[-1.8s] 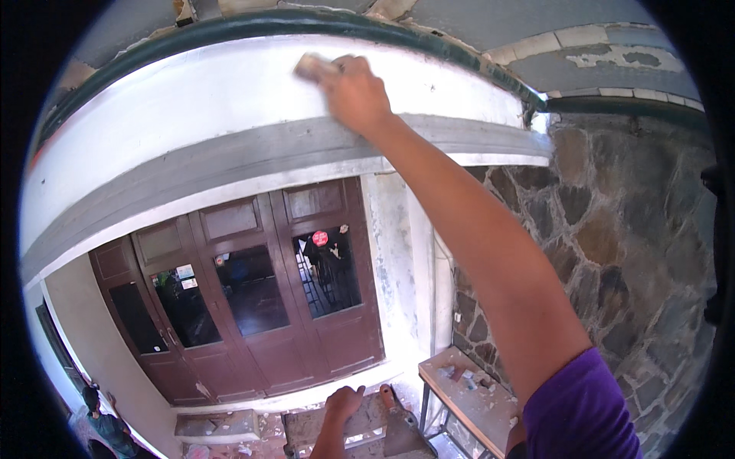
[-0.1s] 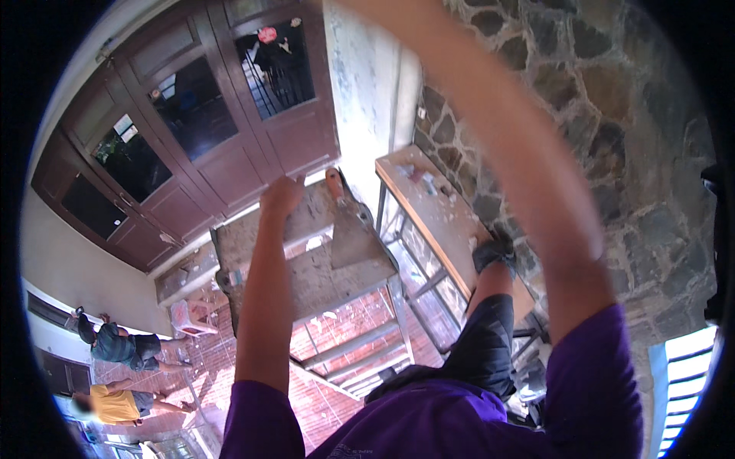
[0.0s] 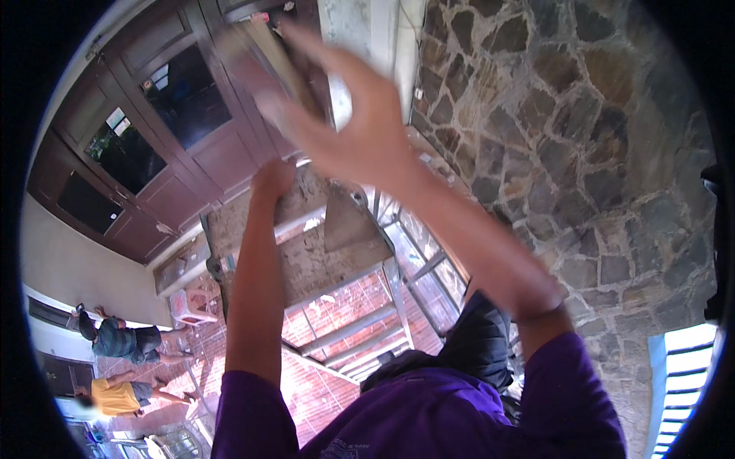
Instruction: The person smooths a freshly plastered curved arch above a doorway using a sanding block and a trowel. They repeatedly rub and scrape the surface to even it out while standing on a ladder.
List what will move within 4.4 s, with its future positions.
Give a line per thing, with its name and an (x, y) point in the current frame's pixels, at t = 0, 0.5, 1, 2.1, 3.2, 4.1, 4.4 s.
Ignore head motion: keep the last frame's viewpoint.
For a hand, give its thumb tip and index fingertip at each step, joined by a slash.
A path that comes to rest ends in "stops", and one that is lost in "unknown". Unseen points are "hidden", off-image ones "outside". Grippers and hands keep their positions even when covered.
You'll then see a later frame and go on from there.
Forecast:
wooden sanding block with sandpaper: (264, 71) (339, 200) (334, 207) (333, 214) (357, 205) hidden hidden
left hand: (294, 156)/(281, 163) (291, 158)/(277, 171) (283, 170)/(271, 185) (307, 153)/(298, 165) (331, 247)/(327, 221) (359, 263)/(341, 226) (355, 253)/(335, 218)
right hand: (276, 100)/(289, 27) (333, 207)/(342, 177) (323, 220)/(339, 188) (329, 223)/(342, 186) (358, 209)/(369, 179) unknown

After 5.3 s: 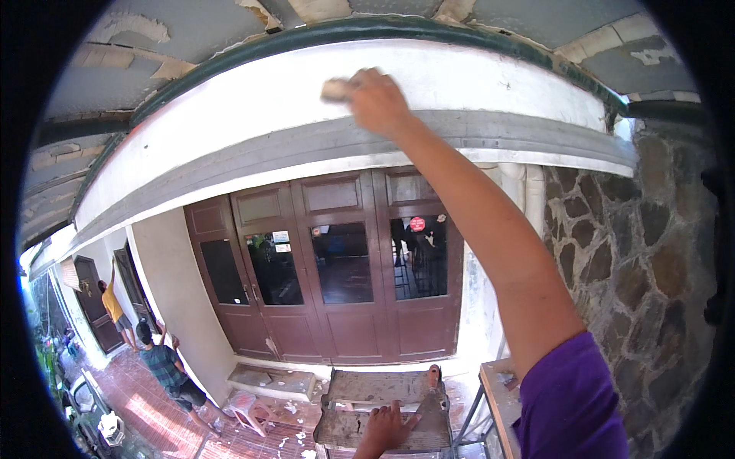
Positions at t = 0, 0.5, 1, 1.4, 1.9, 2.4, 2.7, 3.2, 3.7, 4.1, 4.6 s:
wooden sanding block with sandpaper: (342, 91) (355, 91) (397, 87) (416, 71) (419, 65) (371, 69) (334, 78) (292, 88) (283, 82) (266, 107) (329, 94)
left hand: (419, 418)/(395, 404) (414, 418)/(394, 410) (413, 417)/(396, 411) (413, 417)/(398, 412) (414, 417)/(398, 411) (418, 418)/(402, 410) (421, 419)/(405, 410) (424, 419)/(408, 408) (426, 417)/(411, 407) (425, 418)/(410, 407) (419, 418)/(405, 409)
right hand: (361, 96)/(353, 78) (371, 96)/(361, 82) (411, 91)/(403, 75) (408, 89)/(406, 72) (411, 87)/(401, 71) (363, 92)/(359, 77) (328, 100)/(321, 86) (289, 108)/(289, 94) (279, 106)/(272, 96) (275, 109)/(271, 96) (342, 98)/(340, 85)

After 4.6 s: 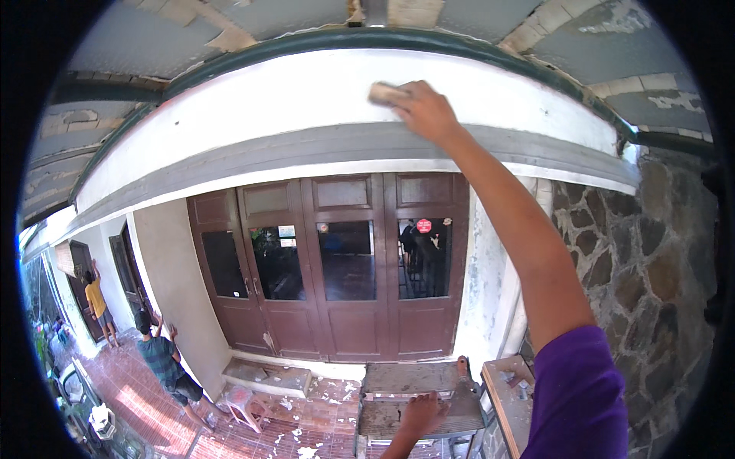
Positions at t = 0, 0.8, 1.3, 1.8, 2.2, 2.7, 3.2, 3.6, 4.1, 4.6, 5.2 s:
wooden sanding block with sandpaper: (390, 95) (520, 99) (473, 85) (410, 74) (389, 91) (406, 111) (519, 367) (531, 414) (491, 418) (505, 407) (535, 425)
left hand: (449, 406)/(434, 398) (444, 406)/(428, 399) (446, 405)/(429, 401) (447, 404)/(430, 400) (447, 404)/(431, 400) (436, 405)/(427, 399) stops
right hand: (404, 101)/(402, 89) (511, 112)/(508, 100) (462, 100)/(462, 85) (401, 94)/(398, 81) (402, 94)/(394, 83) (413, 131)/(409, 113) (516, 370)/(537, 349) (528, 412)/(534, 408) (491, 422)/(506, 406) (492, 416)/(508, 402) (554, 427)/(526, 409)

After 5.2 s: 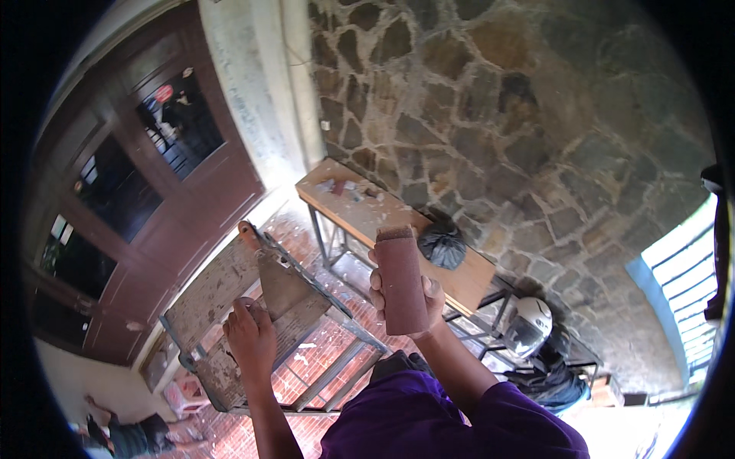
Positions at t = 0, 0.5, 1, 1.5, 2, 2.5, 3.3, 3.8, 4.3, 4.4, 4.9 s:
wooden sanding block with sandpaper: (401, 281) (455, 286) (412, 182) hidden hidden hidden hidden hidden hidden hidden hidden
left hand: (258, 311)/(251, 305) (285, 308)/(252, 297) (284, 302)/(251, 287) (279, 300)/(256, 290) (285, 299)/(263, 291) (285, 295)/(268, 290) (283, 296)/(265, 290) (288, 292)/(261, 283) (294, 285)/(267, 276) (296, 285)/(268, 276) (300, 287)/(269, 278)
right hand: (433, 279)/(372, 259) (447, 280)/(450, 281) (408, 206)/(411, 201) unknown

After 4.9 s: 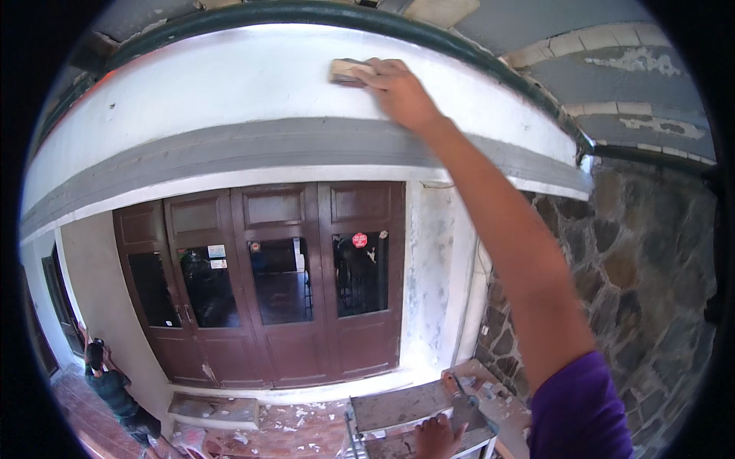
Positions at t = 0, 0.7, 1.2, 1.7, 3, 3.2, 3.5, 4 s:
wooden sanding block with sandpaper: (355, 73) (371, 70) (367, 81) (391, 97) (354, 85) (336, 84) (329, 84) (340, 87)
right hand: (392, 89)/(370, 75) (399, 91)/(380, 74) (395, 95)/(372, 80) (406, 112)/(385, 92) (369, 99)/(348, 85) (360, 97)/(338, 82) (362, 105)/(342, 91) (367, 103)/(346, 88)

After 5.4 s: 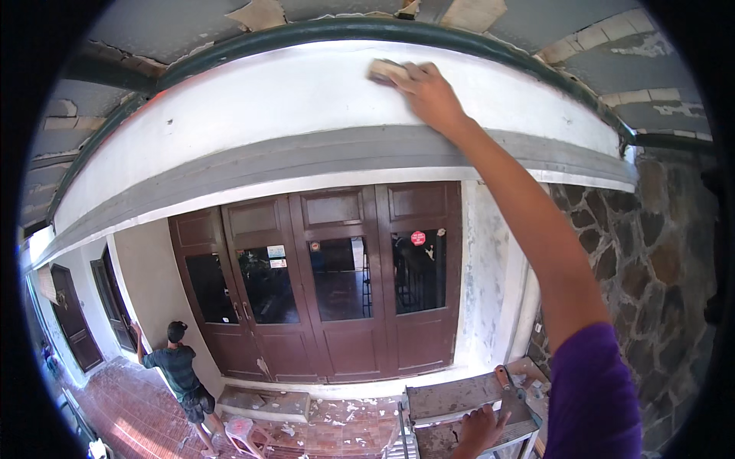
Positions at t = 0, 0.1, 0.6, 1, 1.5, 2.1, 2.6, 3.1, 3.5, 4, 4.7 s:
wooden sanding block with sandpaper: (392, 75) (353, 56) (323, 73) (312, 90) (355, 89) (571, 351) (563, 366) (554, 381) (546, 392) (522, 380) (478, 198)
left hand: (507, 415)/(485, 415) (508, 417)/(485, 416) (510, 413)/(486, 409) (506, 414)/(491, 403) (504, 409)/(490, 402) (502, 415)/(491, 405) (469, 436)/(473, 417) (465, 428)/(460, 412) (501, 409)/(491, 395) (520, 382)/(520, 376) (478, 224)/(465, 185)
right hand: (402, 84)/(382, 69) (374, 71)/(356, 58) (343, 87)/(324, 77) (333, 95)/(314, 86) (375, 98)/(352, 90) (570, 365)/(571, 359) outside/(559, 458) (557, 452)/(556, 449) (560, 393)/(543, 391) (534, 384)/(517, 382) (529, 428)/(529, 419)

